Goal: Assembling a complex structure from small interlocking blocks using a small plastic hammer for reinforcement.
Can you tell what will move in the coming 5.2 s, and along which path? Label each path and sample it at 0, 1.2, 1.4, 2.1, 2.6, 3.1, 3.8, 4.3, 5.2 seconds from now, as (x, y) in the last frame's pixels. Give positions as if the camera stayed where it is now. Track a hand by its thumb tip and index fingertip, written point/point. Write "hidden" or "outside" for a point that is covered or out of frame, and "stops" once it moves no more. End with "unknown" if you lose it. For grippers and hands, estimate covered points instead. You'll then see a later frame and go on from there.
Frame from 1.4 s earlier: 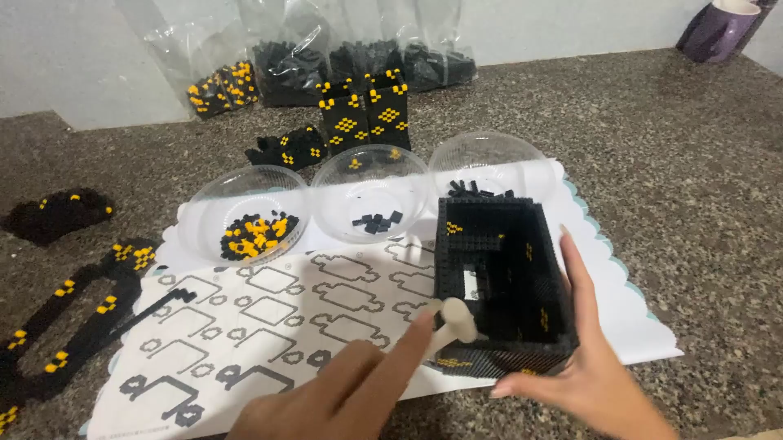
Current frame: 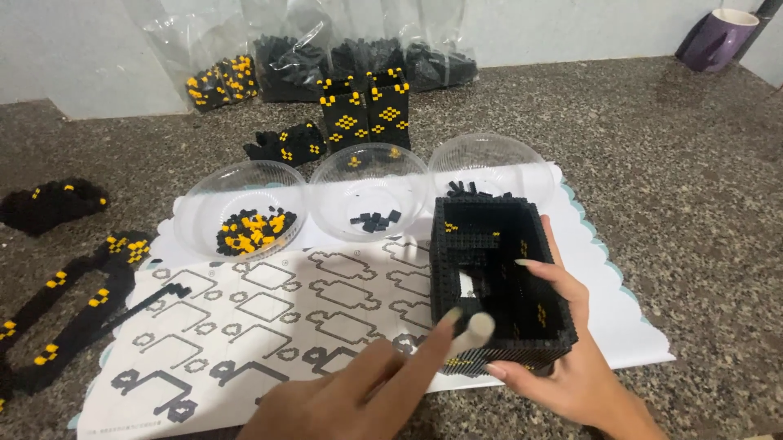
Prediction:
small white plastic hammer: (471, 336) (526, 337) (527, 336) (543, 347) (504, 335) (424, 277) (371, 198) (333, 270) (364, 310)
large black and yellow block box: (499, 286) (489, 281) (486, 280) (486, 272) (487, 271) (480, 282) (443, 281) (431, 280) (430, 282)
left hand: (382, 374)/(448, 323) (466, 353)/(502, 319) (461, 348)/(502, 312) (473, 329)/(534, 307) (454, 367)/(474, 326) (437, 323)/(426, 303) (358, 227)/(385, 216) (280, 339)/(305, 256) (304, 373)/(344, 301)
right hand: (493, 361)/(529, 262) (490, 355)/(527, 265) (481, 353)/(523, 266) (463, 358)/(522, 256) (586, 383)/(606, 218) (540, 230)/(506, 222) (464, 359)/(554, 282) (428, 336)/(407, 305) (469, 347)/(449, 301)

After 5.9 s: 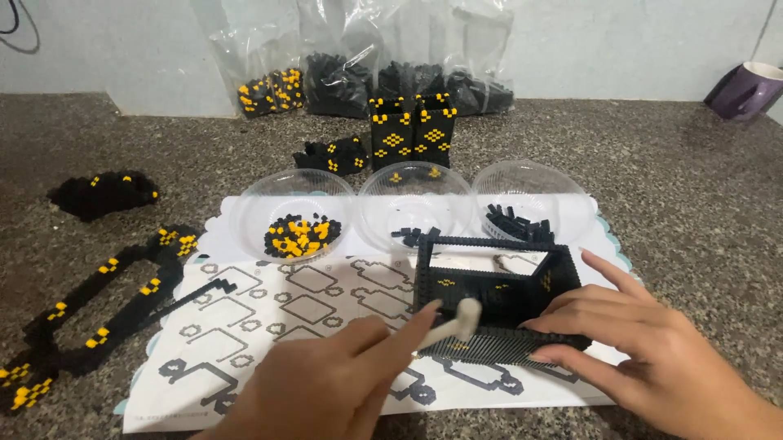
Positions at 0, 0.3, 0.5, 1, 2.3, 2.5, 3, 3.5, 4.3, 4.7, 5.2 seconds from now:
small white plastic hammer: (456, 325) (480, 319) (477, 320) (505, 321) (518, 326) (530, 323) (578, 325) (574, 319) (567, 310) (606, 301) (569, 297)
large black and yellow block box: (499, 301) (499, 301) (500, 298) (505, 300) (513, 294) (515, 296) (508, 295) (501, 294) (575, 333) (623, 312) (604, 316)
left hand: (383, 368)/(429, 313) (411, 365)/(457, 301) (406, 367)/(453, 306) (428, 358)/(478, 305) (426, 369)/(497, 305) (435, 359)/(510, 305) (496, 353)/(554, 301) (534, 388)/(563, 296) (517, 339)/(540, 307) (556, 329)/(578, 303) (514, 331)/(543, 294)
right hand: (545, 363)/(531, 337) (543, 362)/(530, 335) (543, 360)/(530, 336) (546, 361)/(531, 330) (585, 360)/(564, 324) (579, 377)/(561, 290) (573, 364)/(595, 229) (554, 372)/(575, 232) (538, 400)/(651, 314) (542, 355)/(717, 368) (568, 400)/(735, 366)

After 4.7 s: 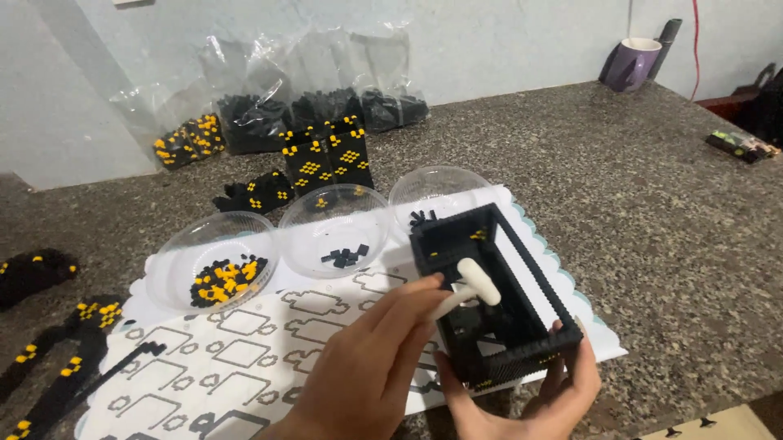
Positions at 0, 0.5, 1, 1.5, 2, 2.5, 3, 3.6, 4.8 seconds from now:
small white plastic hammer: (466, 292) (427, 296) (444, 342) (455, 354) (470, 354) (452, 358) (438, 341) (449, 346) (449, 341)
large black and yellow block box: (495, 297) (480, 304) (478, 304) (482, 302) stops
left hand: (425, 327)/(447, 298) (382, 339)/(406, 298) (353, 370)/(416, 332) (356, 382)/(425, 338) (382, 366)/(438, 341) (368, 369)/(410, 348) (349, 365)/(407, 327) (360, 367)/(420, 329) (359, 365)/(423, 327)
right hand: (439, 352)/(579, 330) (461, 389)/(581, 327) (484, 375)/(469, 304) (515, 370)/(481, 295) (525, 363)/(489, 298) (522, 366)/(486, 309) (523, 368)/(488, 313) (524, 367)/(487, 315) (526, 365)/(490, 321)

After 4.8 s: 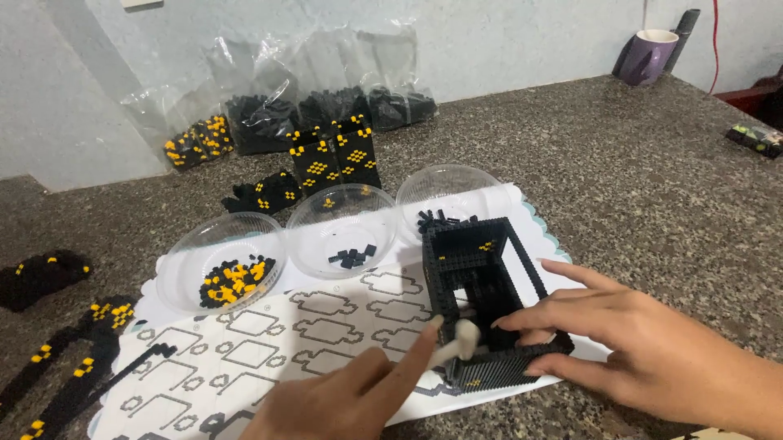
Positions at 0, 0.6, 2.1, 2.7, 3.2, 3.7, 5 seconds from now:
small white plastic hammer: (456, 347) (466, 345) (576, 406) (626, 354) (614, 365) (586, 366) (617, 365)
left hand: (364, 371)/(430, 333) (382, 377)/(438, 326) unknown
right hand: (536, 372)/(499, 327) (534, 374)/(500, 329) (607, 420)/(634, 346) (643, 427)/(624, 385) (616, 426)/(605, 398) (643, 426)/(624, 399) (673, 436)/(659, 397)

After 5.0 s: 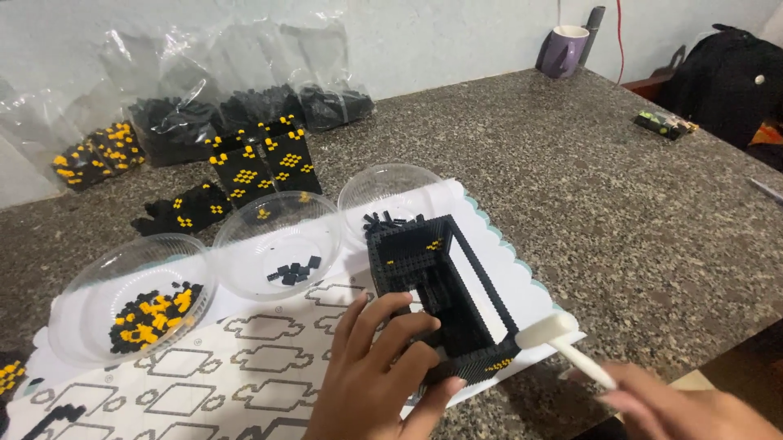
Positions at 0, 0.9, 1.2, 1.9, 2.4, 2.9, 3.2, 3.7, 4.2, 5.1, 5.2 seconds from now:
small white plastic hammer: (566, 350) (565, 342) (584, 347) (592, 336) (591, 333) (621, 319) (575, 334) (564, 341) (575, 270) (464, 282) (474, 288)
large black and yellow block box: (440, 302) (442, 300) (440, 299) (440, 300) (439, 300) (439, 299) (439, 301) (439, 299) (435, 307) (323, 332) (321, 334)
left hand: (456, 378)/(429, 371) (454, 379)/(425, 370) (453, 379)/(426, 371) (453, 380)/(424, 372) (453, 379)/(422, 373) (452, 378)/(424, 369) (451, 380)/(424, 373) (450, 378)/(420, 372) (435, 384)/(412, 370) (176, 277)/(276, 245) (168, 278)/(283, 246)
right hand: (621, 410)/(604, 375) (615, 387)/(593, 366) (627, 386)/(592, 371) (634, 390)/(601, 362) (617, 401)/(597, 366) (641, 386)/(595, 352) (624, 386)/(586, 350) (617, 383)/(589, 360) (581, 302)/(546, 333) (464, 320)/(439, 368) (470, 330)/(441, 375)

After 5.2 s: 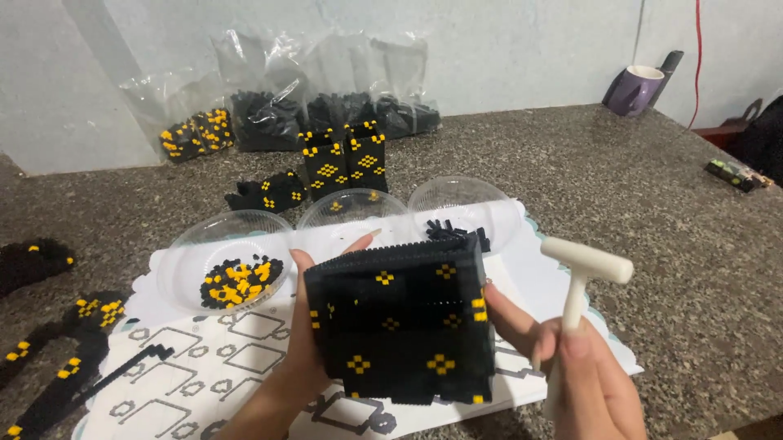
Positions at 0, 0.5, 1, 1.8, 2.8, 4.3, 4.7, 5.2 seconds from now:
small white plastic hammer: (576, 293) (565, 299) (533, 312) (536, 222) (426, 233) (393, 251) (453, 195) (524, 282)
large black and yellow block box: (399, 320) (403, 326) (381, 336) (422, 333) (450, 329) (404, 349) (404, 345) (399, 351)
left hand: (292, 246)/(374, 236) (281, 276)/(368, 236) (315, 288)/(360, 260) (365, 304)/(379, 250) (400, 354)/(382, 251) (329, 312)/(392, 259) (323, 300)/(380, 241) (321, 299)/(381, 241)
right hand: (570, 331)/(535, 368) (565, 337)/(529, 368) (547, 351)/(515, 389) (577, 251)/(540, 269) (460, 258)/(448, 249) (432, 255)/(406, 248) (499, 218)/(470, 202) (606, 286)/(567, 256)

